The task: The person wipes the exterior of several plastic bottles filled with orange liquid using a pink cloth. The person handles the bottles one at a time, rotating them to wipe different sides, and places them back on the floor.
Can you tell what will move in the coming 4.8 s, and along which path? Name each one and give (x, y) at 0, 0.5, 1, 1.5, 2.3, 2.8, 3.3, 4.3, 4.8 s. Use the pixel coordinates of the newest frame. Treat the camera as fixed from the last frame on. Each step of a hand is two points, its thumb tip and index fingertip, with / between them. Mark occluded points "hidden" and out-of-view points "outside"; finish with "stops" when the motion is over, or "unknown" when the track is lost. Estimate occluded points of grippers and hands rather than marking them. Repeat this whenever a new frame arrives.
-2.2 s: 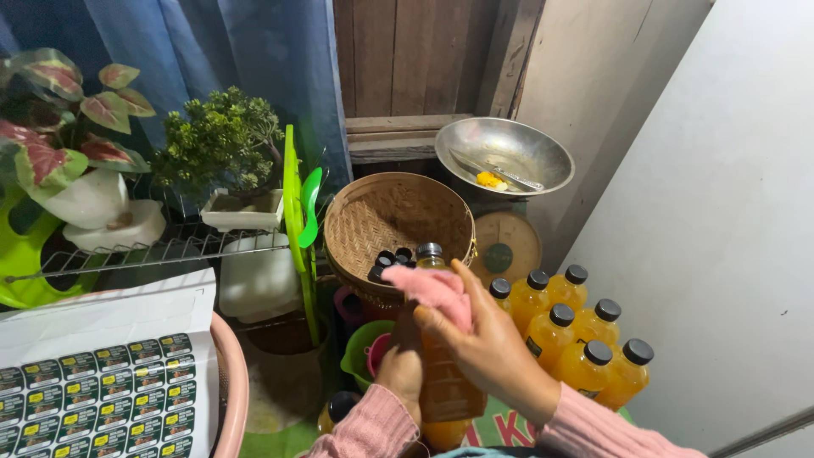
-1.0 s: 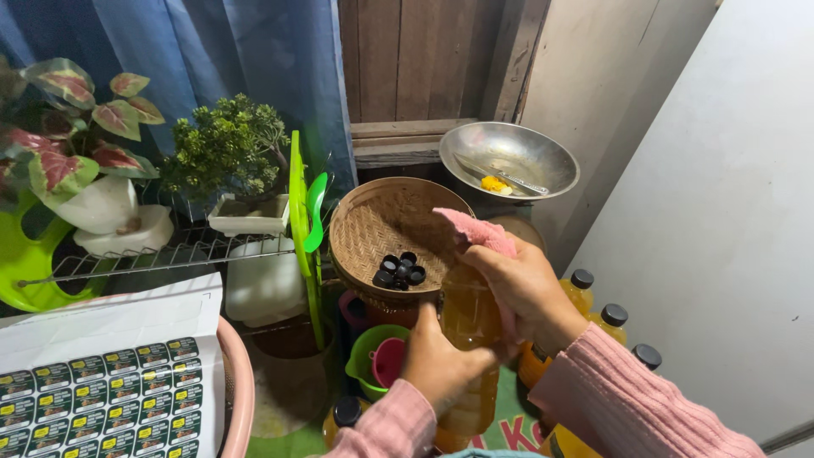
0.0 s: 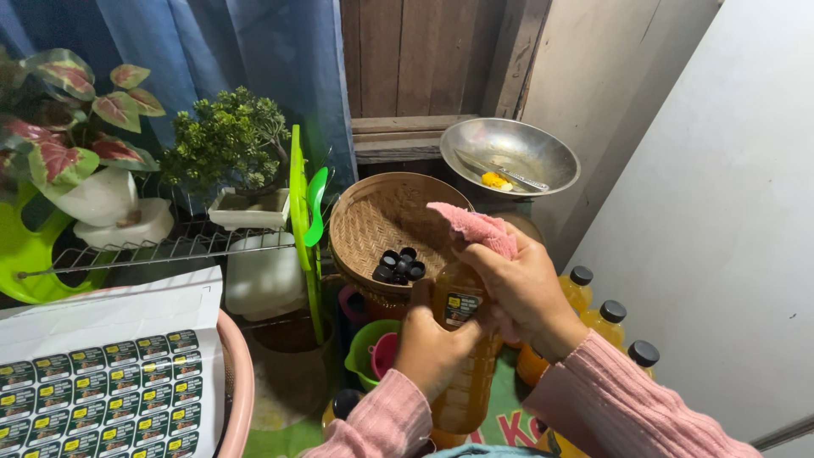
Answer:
pink cloth: (481, 233) (485, 226) (490, 223) (495, 217) (505, 228) (464, 266) (409, 301) (506, 223) (506, 230)
bottle of orange liquid with black cap: (463, 333) (457, 349) (460, 332) (455, 336) (463, 341) (432, 320) (411, 303) (456, 349) (464, 339)
left hand: (490, 314)/(472, 299) (440, 283)/(481, 292) (482, 302)/(465, 294) (421, 269)/(486, 294) (474, 294)/(476, 271) (418, 257)/(444, 276) (403, 264)/(437, 282) (415, 264)/(493, 287) (510, 336)/(456, 295)
right hand: (467, 250)/(461, 230) (477, 234)/(457, 198) (475, 239)/(467, 209) (490, 227)/(469, 199) (510, 198)/(478, 192) (459, 268)/(450, 237) (417, 321)/(427, 253) (490, 231)/(454, 232) (493, 232)/(483, 219)

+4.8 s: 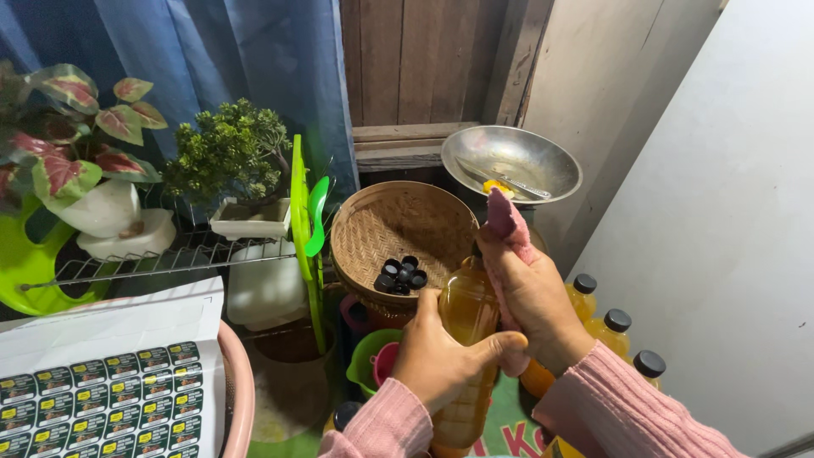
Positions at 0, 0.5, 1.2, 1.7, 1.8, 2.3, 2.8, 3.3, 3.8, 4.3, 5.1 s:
pink cloth: (506, 235) (530, 269) (469, 238) (488, 269) (469, 267) (446, 253) (490, 332) (469, 261) (492, 316) (477, 388) (461, 383)
bottle of orange liquid with black cap: (466, 346) (454, 346) (440, 329) (423, 317) (424, 315) (426, 322) (444, 327) (438, 324) (452, 345) (427, 302) (411, 274)
left hand: (512, 343)/(457, 302) (480, 316)/(469, 284) (444, 290)/(450, 268) (429, 281)/(428, 266) (427, 278)/(427, 262) (431, 289)/(434, 264) (446, 279)/(426, 269) (447, 266)/(432, 267) (484, 299)/(452, 273) (456, 258)/(430, 241) (440, 237)/(401, 223)
right hand: (493, 238)/(483, 225) (554, 194)/(513, 218) (462, 275)/(488, 216) (482, 268)/(477, 251) (473, 278)/(463, 262) (463, 279)/(444, 246) (467, 288)/(448, 260) (456, 283)/(463, 239) (492, 252)/(447, 262) (470, 289)/(428, 298) (461, 294)/(426, 308)

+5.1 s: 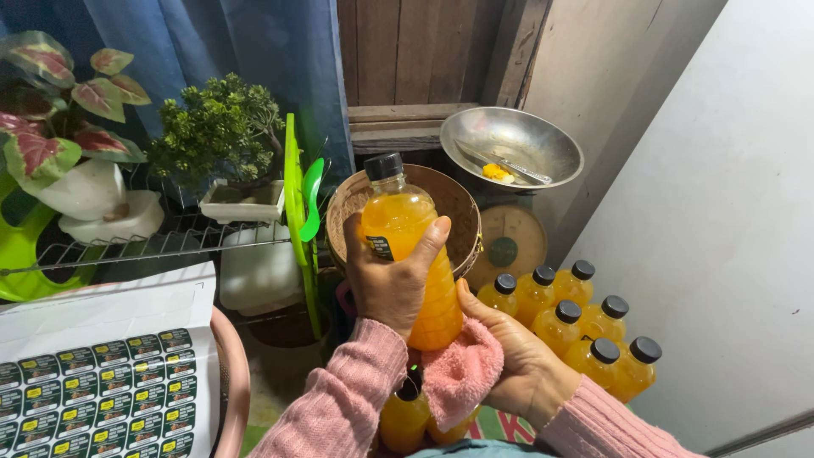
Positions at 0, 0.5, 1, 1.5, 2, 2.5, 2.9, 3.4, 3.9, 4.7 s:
pink cloth: (460, 371) (461, 372) (470, 383) (477, 387) (485, 338) (485, 241) (495, 262) (479, 339) (476, 387) (478, 381)
bottle of orange liquid with black cap: (411, 261) (407, 261) (406, 265) (405, 267) (403, 285) (467, 330) (471, 356) (464, 419) (486, 432) (475, 451)
left hand: (442, 223)/(401, 208) (434, 218)/(395, 203) (432, 225)/(392, 214) (432, 225)/(390, 211) (431, 242)/(390, 228) (515, 331)/(461, 276) (514, 366)/(473, 285) (494, 443)/(474, 365) outside/(452, 394) outside/(448, 392)
right hand: (461, 281)/(425, 295) (460, 281)/(409, 302) (460, 283)/(427, 309) (459, 293)/(421, 312) (472, 284)/(463, 290) (452, 276)/(461, 230) (459, 292)/(464, 269) (458, 386)/(445, 330) (469, 438)/(458, 382) (485, 426)/(472, 384)

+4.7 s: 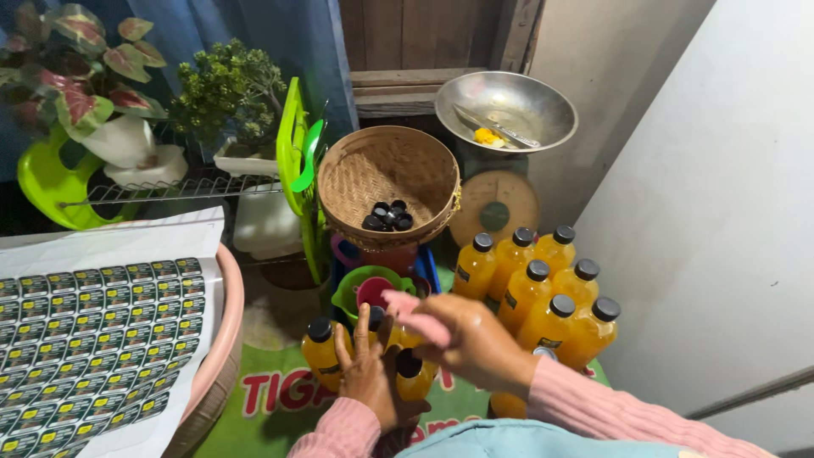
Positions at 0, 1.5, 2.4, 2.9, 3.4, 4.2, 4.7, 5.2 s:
pink cloth: (417, 318) (610, 302) (623, 354) (590, 331) (487, 238) (450, 194) (533, 318) (525, 182)
bottle of orange liquid with black cap: (413, 378) (398, 393) (398, 393) (398, 393) (398, 393) (398, 393) hidden hidden
bottle of orange liquid with black cap: (519, 394) (519, 375) (559, 297) (535, 293) (431, 302) (408, 280) (484, 282) (501, 275)
left hand: (425, 415)/(408, 334) (530, 336)/(522, 315) (544, 227)/(508, 222) (514, 256)/(517, 241) (416, 253)/(430, 236) (388, 230)/(413, 214) (460, 233)/(474, 224) (488, 225)/(481, 220)
right hand: (418, 355)/(411, 319) (588, 277)/(575, 267) (593, 271)/(545, 227) (556, 257)/(528, 217) (430, 274)/(473, 202) (446, 203)/(428, 163) (533, 207)/(481, 202) (520, 240)/(505, 210)

